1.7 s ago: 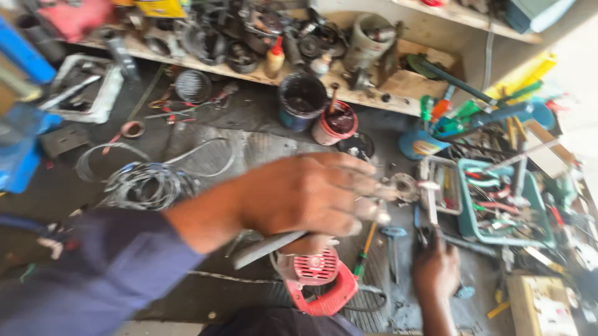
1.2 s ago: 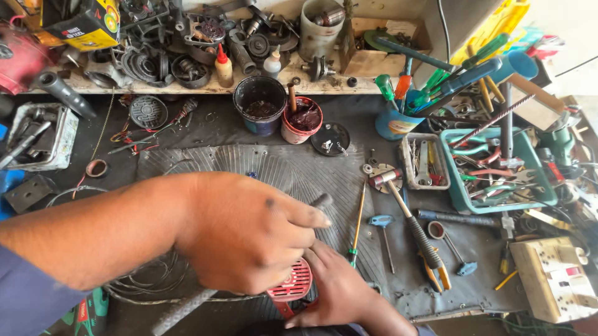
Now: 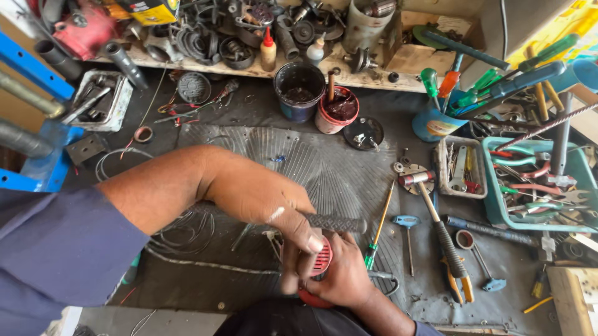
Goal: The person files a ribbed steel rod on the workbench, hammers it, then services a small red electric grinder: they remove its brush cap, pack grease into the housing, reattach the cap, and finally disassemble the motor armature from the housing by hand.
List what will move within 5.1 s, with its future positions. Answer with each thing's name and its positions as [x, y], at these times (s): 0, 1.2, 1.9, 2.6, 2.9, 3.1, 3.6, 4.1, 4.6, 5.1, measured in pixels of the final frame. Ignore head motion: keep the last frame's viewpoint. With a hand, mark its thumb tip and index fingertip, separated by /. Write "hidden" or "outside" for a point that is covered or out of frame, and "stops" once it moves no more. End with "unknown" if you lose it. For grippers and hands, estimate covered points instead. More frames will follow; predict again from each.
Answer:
T-handle socket wrench with ribbed steel crossbar: [318, 222] [344, 226] [293, 195] [291, 183] [313, 198] [330, 158] [333, 182] [307, 181] [292, 184] [311, 190]
red electric grinder with loop handle: [316, 261] [305, 277] [309, 266] [306, 264] [307, 264] [313, 269] [303, 253] [304, 257] [304, 264] [308, 272]
left hand: [320, 244]/[295, 258] [335, 212]/[332, 201] [329, 167]/[344, 184] [315, 185]/[316, 170] [303, 206]/[330, 180] [311, 241]/[289, 186] [317, 251]/[306, 204] [317, 252]/[300, 205] [294, 246]/[295, 206] [294, 276]/[314, 222]
right hand: [299, 278]/[314, 238] [297, 278]/[325, 241] [297, 273]/[335, 234] [290, 275]/[323, 235] [293, 282]/[328, 226] [302, 273]/[353, 197] [317, 186]/[332, 167] [315, 163]/[288, 182] [282, 196]/[282, 195] [315, 188]/[316, 178]

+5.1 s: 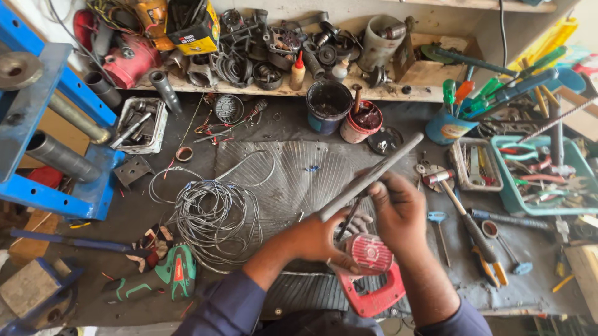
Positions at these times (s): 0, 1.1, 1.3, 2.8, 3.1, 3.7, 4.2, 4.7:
T-handle socket wrench with ribbed steel crossbar: [363, 189] [378, 187] [384, 185] [396, 180] [399, 176] [398, 190] [394, 193] [425, 185]
red electric grinder with loop handle: [368, 263] [353, 266] [353, 266] [358, 266] [353, 268] [357, 266] [355, 265] [359, 266]
left hand: [354, 269]/[362, 220] [364, 266]/[360, 219] [363, 263]/[365, 220] [365, 265]/[363, 206] [364, 268]/[363, 212] [375, 233]/[376, 155] [351, 188]/[429, 195] [437, 199]/[458, 179]
right hand: [372, 185]/[369, 177] [384, 180]/[372, 204] [382, 183]/[374, 190] [403, 183]/[389, 174] [393, 182]/[386, 178] [400, 194]/[385, 196] [367, 214]/[376, 222] [372, 229]/[381, 232]

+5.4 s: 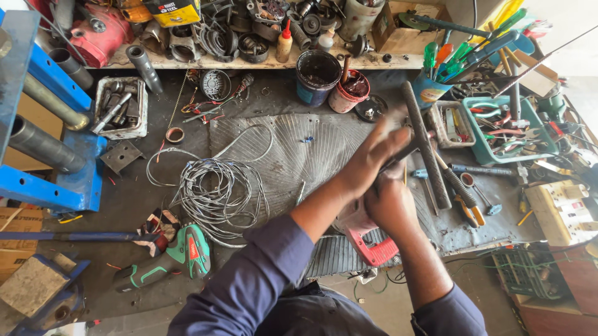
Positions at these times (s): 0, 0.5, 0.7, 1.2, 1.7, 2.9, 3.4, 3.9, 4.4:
T-handle socket wrench with ribbed steel crossbar: [411, 147] [428, 162] [446, 160] [400, 151] [402, 161] [358, 162] [358, 144] [356, 137] [347, 141]
red electric grinder with loop handle: [363, 227] [367, 237] [367, 238] [362, 224] [378, 221] [366, 216] [358, 226] [356, 215] [351, 217]
left hand: [417, 149]/[427, 110] [439, 150]/[463, 129] [440, 140]/[441, 121] [434, 123]/[411, 127] [382, 183]/[381, 176] [356, 181]/[354, 173] [344, 181]/[348, 168] [346, 174]/[348, 171] [338, 178]/[341, 175]
right hand: [365, 190]/[373, 190] [361, 189]/[370, 166] [365, 189]/[373, 169] [365, 177]/[371, 180] [436, 171]/[450, 164] [390, 127]/[359, 141] [398, 144]/[368, 146] [387, 139]/[369, 138] [368, 144]/[360, 136]

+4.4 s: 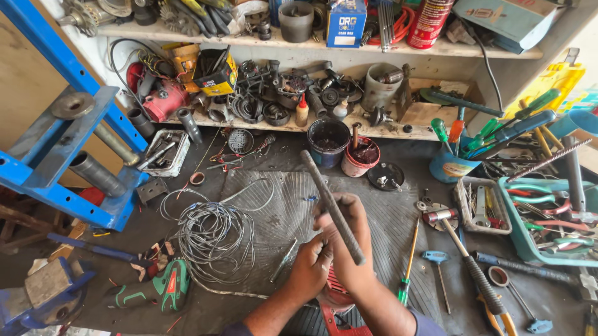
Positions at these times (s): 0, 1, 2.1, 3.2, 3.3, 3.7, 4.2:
T-handle socket wrench with ribbed steel crossbar: [332, 210] [329, 196] [333, 223] [343, 221] [331, 223] [335, 231] [330, 228]
left hand: [331, 246]/[335, 243] [335, 233]/[339, 229] [326, 253]/[335, 246] [331, 252]/[335, 247] [332, 255]/[334, 246] [335, 256]/[336, 243] [329, 257]/[330, 241]
right hand: [329, 217]/[329, 207] [324, 249]/[332, 211] [326, 248]/[342, 216] [336, 228]/[332, 215] [330, 243]/[330, 215] [332, 234]/[344, 229] [338, 233]/[322, 222]

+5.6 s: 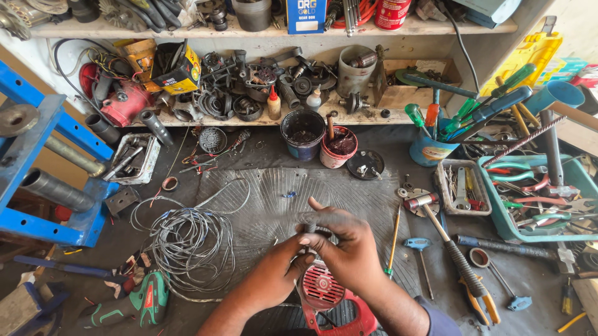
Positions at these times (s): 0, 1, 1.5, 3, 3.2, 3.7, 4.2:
T-handle socket wrench with ribbed steel crossbar: [310, 229] [299, 228] [303, 229] [429, 210] [428, 221] [413, 228] [420, 223]
left hand: [311, 257]/[313, 231] [305, 253]/[304, 221] [308, 255]/[309, 227] [297, 271]/[308, 264] [294, 265]/[305, 263] [291, 270]/[311, 261] [303, 261]/[307, 249]
right hand: [301, 240]/[298, 222] [297, 246]/[304, 232] [300, 243]/[299, 227] [434, 208]/[427, 192] [431, 218]/[422, 202] [410, 223]/[410, 213] [411, 228]/[412, 215]

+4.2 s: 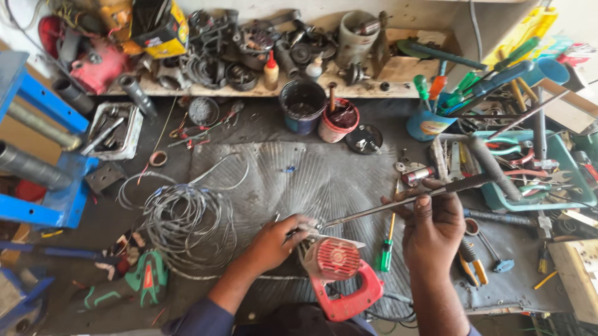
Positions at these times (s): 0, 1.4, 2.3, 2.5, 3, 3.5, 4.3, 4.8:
T-handle socket wrench with ribbed steel crossbar: [430, 193] [375, 187] [362, 196] [346, 200] [373, 212] [454, 194] [399, 214] [399, 214]
red electric grinder with loop handle: [336, 266] [335, 270] [335, 270] [335, 270] [341, 266] [351, 268] [349, 270] [334, 273]
left hand: [306, 234]/[310, 222] [341, 226]/[355, 208] [336, 232]/[350, 212] [330, 226]/[342, 211] [315, 249]/[324, 235] [320, 236]/[320, 237] [330, 188]/[336, 187] [378, 146]/[375, 143]
right hand: [420, 198]/[422, 185] [352, 206]/[351, 193] [337, 215]/[343, 203] [336, 215]/[342, 204] [359, 214]/[352, 211] [451, 211]/[451, 209] [375, 270]/[381, 257] [348, 307]/[367, 262]

